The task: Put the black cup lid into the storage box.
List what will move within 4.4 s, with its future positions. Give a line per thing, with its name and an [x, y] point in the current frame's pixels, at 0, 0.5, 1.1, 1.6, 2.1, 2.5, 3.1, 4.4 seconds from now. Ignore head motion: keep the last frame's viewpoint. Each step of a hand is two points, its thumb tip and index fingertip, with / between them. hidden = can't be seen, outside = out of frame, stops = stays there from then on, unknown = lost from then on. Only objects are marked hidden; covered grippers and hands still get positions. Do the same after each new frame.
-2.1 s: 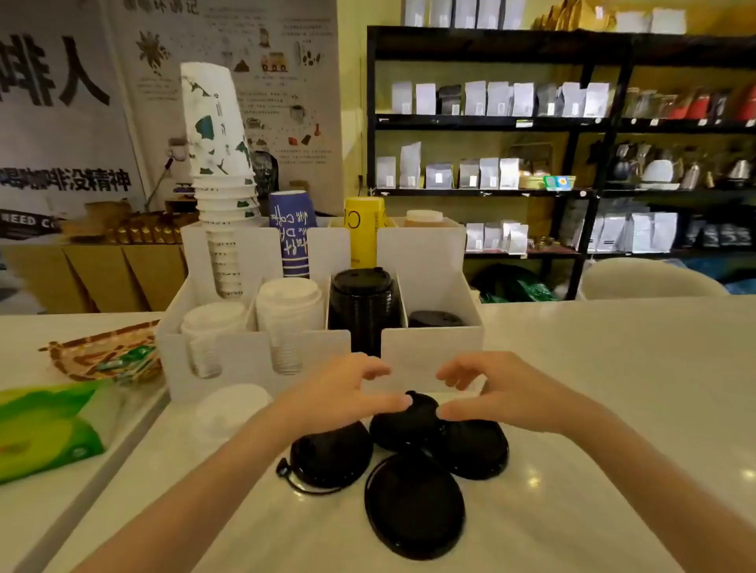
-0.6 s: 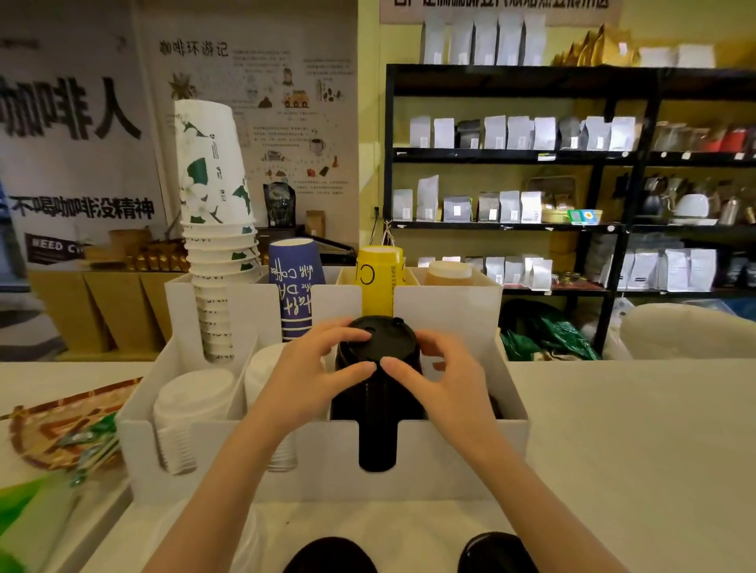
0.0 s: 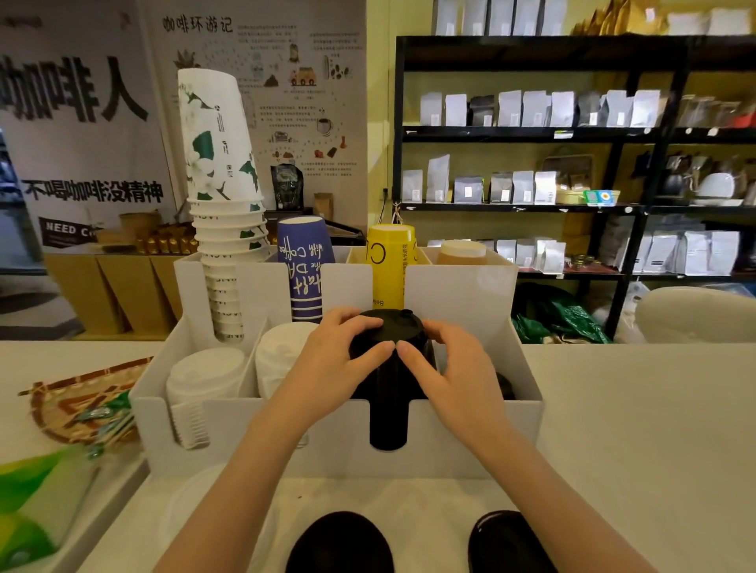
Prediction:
black cup lid: [510, 548] [510, 548] [510, 548] [517, 555] [514, 453] [446, 317] [391, 318] [383, 327]
left hand: [392, 337]/[386, 307] [393, 336]/[387, 307] [516, 449]/[511, 401] outside/[520, 523] [526, 519]/[516, 389] [440, 348]/[411, 287] [387, 328]/[368, 291] [379, 319]/[370, 285]
right hand: [400, 340]/[412, 314] [410, 359]/[404, 329] outside/[532, 493] outside/[537, 519] [552, 521]/[537, 413] [456, 348]/[473, 286] [401, 336]/[413, 298] [406, 346]/[423, 287]

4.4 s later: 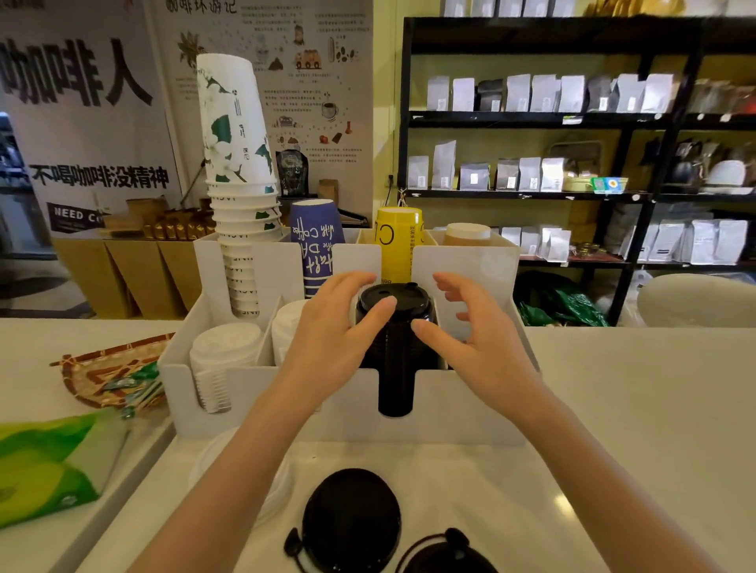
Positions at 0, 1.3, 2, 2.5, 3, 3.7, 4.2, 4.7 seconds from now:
black cup lid: [351, 521] [357, 488] [430, 442] [423, 265] [400, 278] [394, 293] stops
left hand: [390, 292]/[380, 261] [380, 561]/[337, 434] [409, 488]/[444, 381] [431, 291]/[401, 233] [414, 298]/[385, 249] [398, 308]/[391, 274] [402, 310]/[393, 275] [405, 312]/[396, 277]
right hand: [414, 317]/[430, 263] [358, 476]/[347, 434] [431, 389]/[420, 399] [459, 240]/[451, 246] [451, 266]/[437, 292] [442, 287]/[432, 297] [444, 290]/[430, 292] [445, 295]/[430, 297]

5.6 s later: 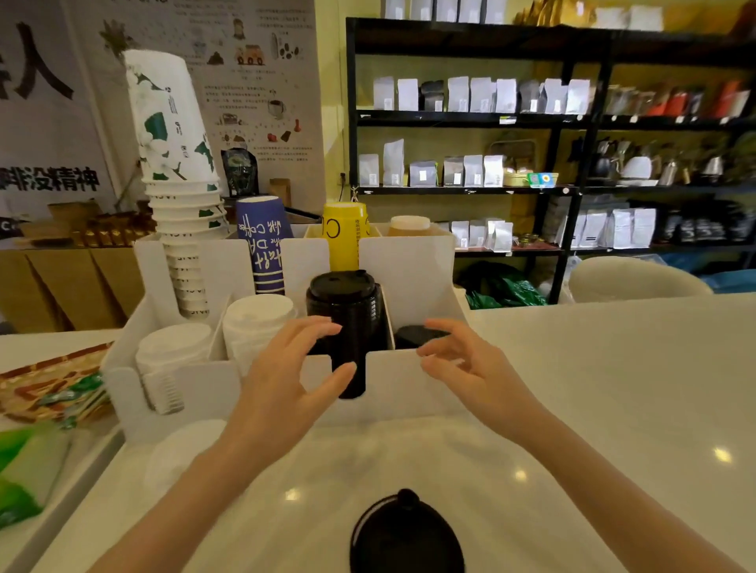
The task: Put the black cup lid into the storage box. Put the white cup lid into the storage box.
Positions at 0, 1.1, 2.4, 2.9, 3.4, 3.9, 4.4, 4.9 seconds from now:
black cup lid: [406, 541] [404, 549] [342, 273] [342, 281] stops
stack of white cup lids: [189, 458] [189, 458] [189, 458] [189, 458] [189, 458] [189, 458] [194, 473] [161, 427]
left hand: [362, 361]/[354, 319] outside/[394, 472] [337, 289]/[321, 253] [348, 297]/[331, 265] [349, 297]/[309, 250] [207, 423]/[154, 365] [223, 519]/[162, 433] [196, 467]/[145, 384]
right hand: [421, 355]/[418, 317] [438, 476]/[406, 459] [377, 272]/[365, 254] [378, 277]/[367, 265] [377, 279]/[377, 241] [247, 376]/[235, 339] [224, 437]/[213, 447] [218, 381]/[196, 395]

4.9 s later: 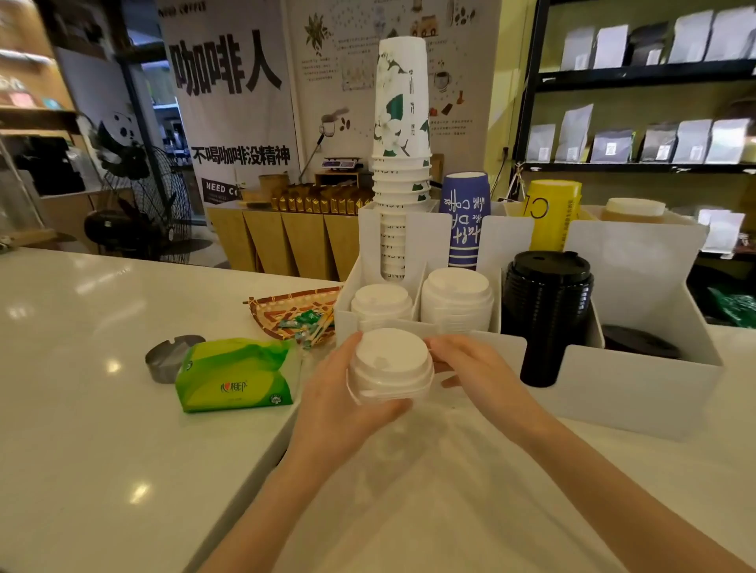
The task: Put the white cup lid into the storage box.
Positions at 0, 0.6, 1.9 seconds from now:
stack of white cup lids: [391, 365] [383, 262] [379, 290]
left hand: [415, 405]/[383, 328] [400, 285]/[367, 242] [390, 306]/[373, 269]
right hand: [433, 338]/[412, 346] [395, 242]/[396, 236] [386, 272]/[399, 277]

